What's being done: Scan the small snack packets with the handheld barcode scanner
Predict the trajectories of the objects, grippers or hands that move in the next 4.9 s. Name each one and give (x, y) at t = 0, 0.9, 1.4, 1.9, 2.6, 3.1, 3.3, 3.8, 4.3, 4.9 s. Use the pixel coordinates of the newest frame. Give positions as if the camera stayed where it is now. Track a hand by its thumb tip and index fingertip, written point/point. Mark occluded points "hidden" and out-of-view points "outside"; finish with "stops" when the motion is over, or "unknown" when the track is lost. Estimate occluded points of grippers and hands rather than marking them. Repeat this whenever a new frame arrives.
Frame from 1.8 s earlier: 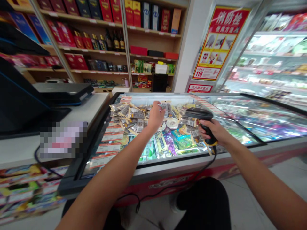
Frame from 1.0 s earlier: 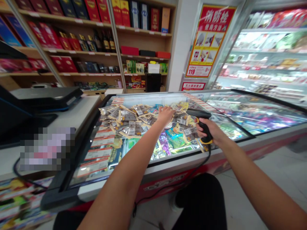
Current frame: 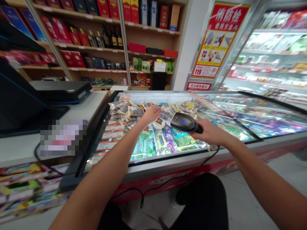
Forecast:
black and yellow barcode scanner: (187, 124) (224, 119) (218, 123) (201, 125) (214, 117) (218, 120) (214, 118) (214, 105) (214, 106) (195, 95)
small clear tan-edged snack packet: hidden hidden (184, 117) (179, 114) (158, 105) hidden hidden hidden hidden hidden
small clear tan-edged snack packet: hidden hidden hidden hidden hidden hidden hidden hidden (179, 107) (150, 105)
left hand: (162, 110)/(161, 117) (156, 111)/(159, 107) (182, 118)/(176, 117) (173, 111)/(174, 112) (159, 103)/(161, 103) (174, 118)/(174, 112) (171, 117)/(171, 111) (176, 115)/(175, 111) (178, 103)/(178, 105) (143, 100)/(143, 103)
right hand: (189, 135)/(191, 133) (221, 116)/(218, 119) (215, 121)/(210, 124) (201, 134)/(204, 134) (208, 121)/(208, 123) (216, 118)/(211, 122) (214, 116)/(209, 119) (218, 103)/(215, 103) (217, 102)/(214, 104) (191, 98)/(189, 99)

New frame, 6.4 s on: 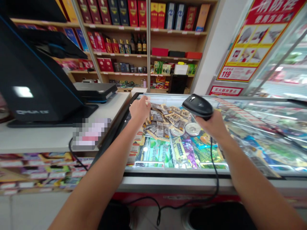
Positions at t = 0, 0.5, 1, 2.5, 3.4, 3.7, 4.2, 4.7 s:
black and yellow barcode scanner: (200, 107) (229, 99) (270, 122) (244, 134) (250, 145) (247, 153) (253, 148) (300, 143)
small clear tan-edged snack packet: hidden hidden (216, 132) (176, 114) hidden hidden hidden hidden
small clear tan-edged snack packet: hidden hidden hidden hidden (195, 141) (201, 141) (198, 134) (183, 128)
left hand: (148, 104)/(147, 101) (189, 129)/(186, 123) (207, 132)/(204, 134) (175, 107)/(175, 105) (190, 122)/(191, 123) (201, 141)/(201, 136) (200, 140)/(199, 132) (226, 156)/(235, 151)
right hand: (195, 117)/(196, 117) (218, 102)/(220, 110) (255, 126)/(260, 130) (240, 143)/(238, 139) (248, 155)/(244, 150) (244, 162)/(257, 168) (242, 153)/(262, 167) (298, 138)/(297, 140)

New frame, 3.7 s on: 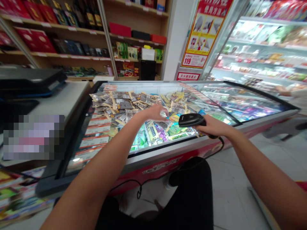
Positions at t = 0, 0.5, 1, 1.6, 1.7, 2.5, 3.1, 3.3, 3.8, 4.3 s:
black and yellow barcode scanner: (194, 121) (197, 117) (220, 109) (212, 116) (207, 117) (206, 109) (195, 115) (197, 114) (201, 120) (202, 119)
small clear tan-edged snack packet: (166, 121) (164, 115) (150, 112) hidden hidden hidden hidden hidden hidden hidden
small clear tan-edged snack packet: hidden hidden hidden (177, 113) (173, 115) (153, 115) hidden hidden hidden hidden
small clear tan-edged snack packet: hidden hidden hidden hidden hidden hidden (187, 124) (187, 124) (180, 122) (182, 123)
left hand: (166, 120)/(166, 117) (166, 120)/(165, 114) (183, 127)/(189, 123) (175, 125)/(175, 118) (170, 121)/(169, 117) (163, 114)/(159, 112) (176, 127)/(178, 117) (175, 126)/(177, 121) stops
right hand: (192, 128)/(199, 130) (192, 123)/(202, 129) (219, 105)/(219, 107) (208, 115)/(207, 118) (201, 118)/(201, 121) (198, 112)/(202, 114) (188, 118)/(192, 120) (190, 117)/(195, 120) (200, 129)/(209, 129) (202, 126)/(209, 127)

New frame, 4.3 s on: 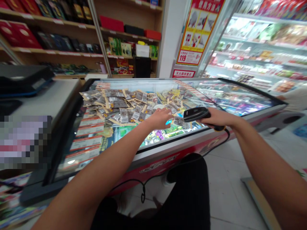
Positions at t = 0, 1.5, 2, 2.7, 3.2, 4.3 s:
black and yellow barcode scanner: (198, 116) (195, 107) (193, 108) (193, 104) (189, 98) (196, 98)
small clear tan-edged snack packet: hidden (172, 109) (172, 109) (170, 110) (150, 99) hidden
left hand: (169, 125)/(172, 120) (170, 118)/(170, 110) (187, 138)/(179, 118) (188, 136)/(179, 118) (164, 113)/(154, 108) (163, 93)/(166, 95)
right hand: (198, 123)/(205, 124) (188, 108)/(191, 112) (185, 109)/(191, 116) (184, 105)/(189, 110) (182, 100)/(186, 100) (200, 95)/(191, 102)

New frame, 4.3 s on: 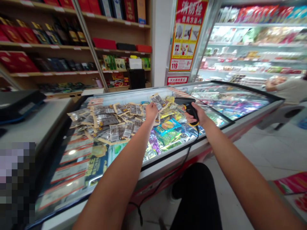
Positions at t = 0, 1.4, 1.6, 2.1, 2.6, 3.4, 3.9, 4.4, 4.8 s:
black and yellow barcode scanner: (189, 107) (184, 108) (174, 106) (169, 111) (159, 114) (159, 114) (171, 113) (130, 113) (114, 117)
left hand: (156, 104)/(160, 106) (166, 119)/(157, 111) (159, 121)/(151, 111) (151, 127)/(145, 116) (143, 131)/(138, 112) (42, 117)/(66, 140) (120, 134)/(124, 142) (128, 115)/(131, 122) (107, 112)/(115, 117)
right hand: (192, 103)/(185, 111) (183, 107)/(182, 109) (173, 114)/(175, 112) (169, 118)/(171, 116) (158, 117)/(165, 91) (177, 96)/(172, 120) (172, 122)/(173, 118) (134, 128)/(137, 114) (130, 134)/(127, 116)

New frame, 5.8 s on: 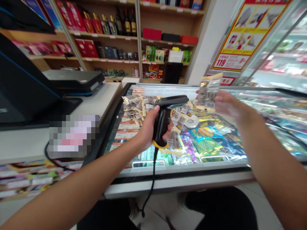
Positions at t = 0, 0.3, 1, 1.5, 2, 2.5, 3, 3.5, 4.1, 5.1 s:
black and yellow barcode scanner: (165, 116) (171, 120) (171, 118) (167, 114) (166, 113) (167, 112) (166, 112) (169, 114) (172, 117) (168, 116)
small clear tan-edged snack packet: (209, 91) (197, 101) (202, 97) hidden hidden hidden hidden hidden hidden hidden
small clear tan-edged snack packet: hidden hidden hidden (186, 108) (193, 101) (192, 102) (220, 104) hidden hidden hidden
small clear tan-edged snack packet: hidden hidden hidden hidden hidden hidden (181, 116) (181, 116) (193, 110) hidden
left hand: (163, 105)/(169, 120) (170, 108)/(175, 124) (170, 106)/(176, 122) (163, 99)/(172, 117) (165, 101)/(173, 116) (165, 101)/(170, 116) (164, 99)/(172, 115) (170, 104)/(171, 117) (174, 108)/(173, 122) (167, 103)/(170, 118)
right hand: (208, 100)/(196, 96) (199, 103)/(185, 104) (201, 102)/(199, 102) (192, 105)/(195, 108) (188, 105)/(194, 99) (188, 106)/(193, 100) (213, 109)/(215, 104) (182, 118)/(186, 115) (186, 113)/(189, 108) (176, 121)/(179, 113)

